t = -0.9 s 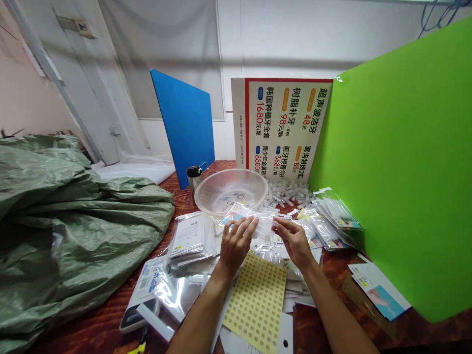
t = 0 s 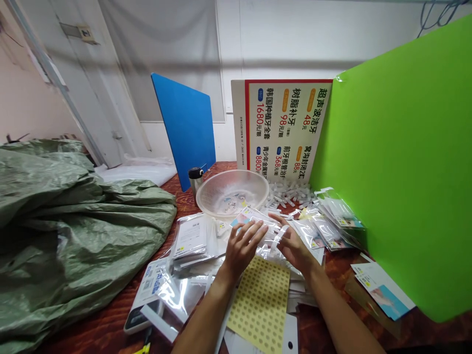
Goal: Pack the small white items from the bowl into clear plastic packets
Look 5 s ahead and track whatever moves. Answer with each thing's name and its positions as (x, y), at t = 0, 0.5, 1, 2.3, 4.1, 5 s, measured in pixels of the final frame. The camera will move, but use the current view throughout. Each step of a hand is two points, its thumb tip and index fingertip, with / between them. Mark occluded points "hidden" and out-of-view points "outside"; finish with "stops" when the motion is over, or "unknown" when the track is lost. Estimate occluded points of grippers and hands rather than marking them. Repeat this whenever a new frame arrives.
clear plastic packet with blue and white card: (257, 223) (257, 223) (257, 222) (299, 216) stops
left hand: (258, 237)/(269, 228) (258, 236)/(268, 226) (258, 235)/(269, 226) (209, 280)/(250, 266) unknown
right hand: (276, 238)/(270, 216) (275, 246)/(268, 217) (269, 237)/(269, 217) (299, 272)/(293, 268) (303, 273)/(299, 272) (302, 285)/(285, 272)

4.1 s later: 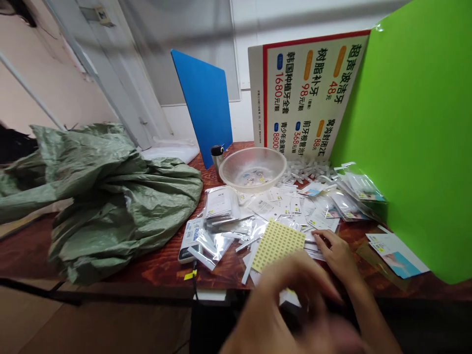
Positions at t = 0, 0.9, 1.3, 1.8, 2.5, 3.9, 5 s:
left hand: outside/(340, 313) (302, 262)/(306, 258) (322, 284)/(309, 268) (287, 235)/(289, 220) (189, 230)/(214, 211) (260, 208)/(266, 198) (277, 200)/(273, 208)
right hand: (314, 237)/(310, 237) (312, 235)/(297, 228) (297, 222)/(290, 226) (299, 248)/(288, 225) (256, 343)/outside (323, 305)/(311, 302) unknown

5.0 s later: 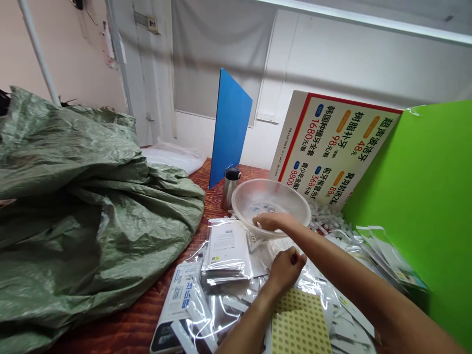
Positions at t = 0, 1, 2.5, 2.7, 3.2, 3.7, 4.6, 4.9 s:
handful of small white items: hidden (313, 229) (325, 267) (323, 278) (327, 287) (328, 282) (330, 272) (331, 275)
left hand: (306, 255)/(299, 264) (307, 253)/(301, 264) (309, 260)/(315, 247) (311, 273)/(332, 265) (328, 298)/(343, 279) (332, 300)/(339, 273) (297, 264)/(302, 251) (301, 267)/(306, 246)

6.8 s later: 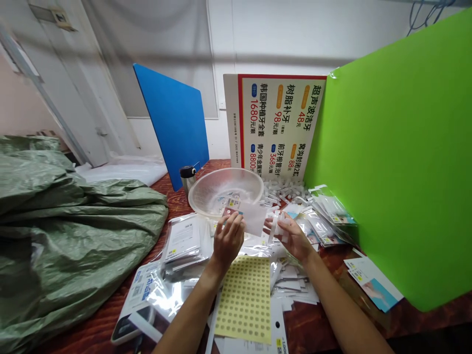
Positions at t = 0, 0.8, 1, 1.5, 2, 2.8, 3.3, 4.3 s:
clear plastic packet with blue and white card: (251, 217) (262, 227) (261, 229) (264, 229) (261, 232) (264, 231) (264, 228) (262, 227)
left hand: (242, 226)/(249, 224) (257, 234)/(261, 234) (256, 236)/(262, 235) (259, 239)/(267, 226) (249, 236)/(261, 222) (254, 234)/(265, 224) (254, 234)/(260, 217) (255, 235)/(260, 220)
right hand: (278, 221)/(277, 213) (277, 217)/(279, 217) (278, 217)/(278, 218) (279, 215)/(282, 219) (270, 220)/(275, 226) (279, 215)/(278, 219) (280, 214)/(273, 216) (281, 218)/(274, 215)

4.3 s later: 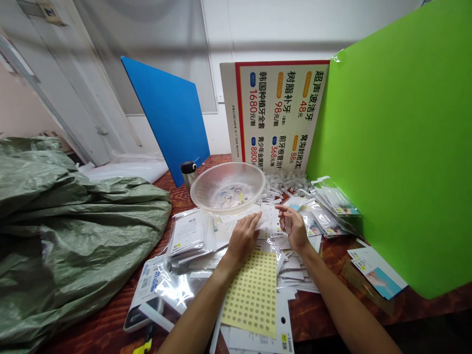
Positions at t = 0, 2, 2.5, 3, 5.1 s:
clear plastic packet with blue and white card: (264, 220) hidden (263, 217) (263, 222) (277, 225)

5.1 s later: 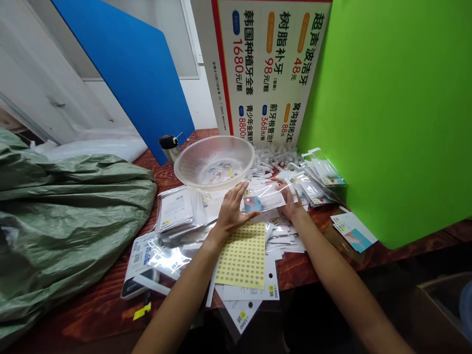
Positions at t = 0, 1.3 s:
left hand: (261, 213)/(249, 182) (252, 205)/(257, 192)

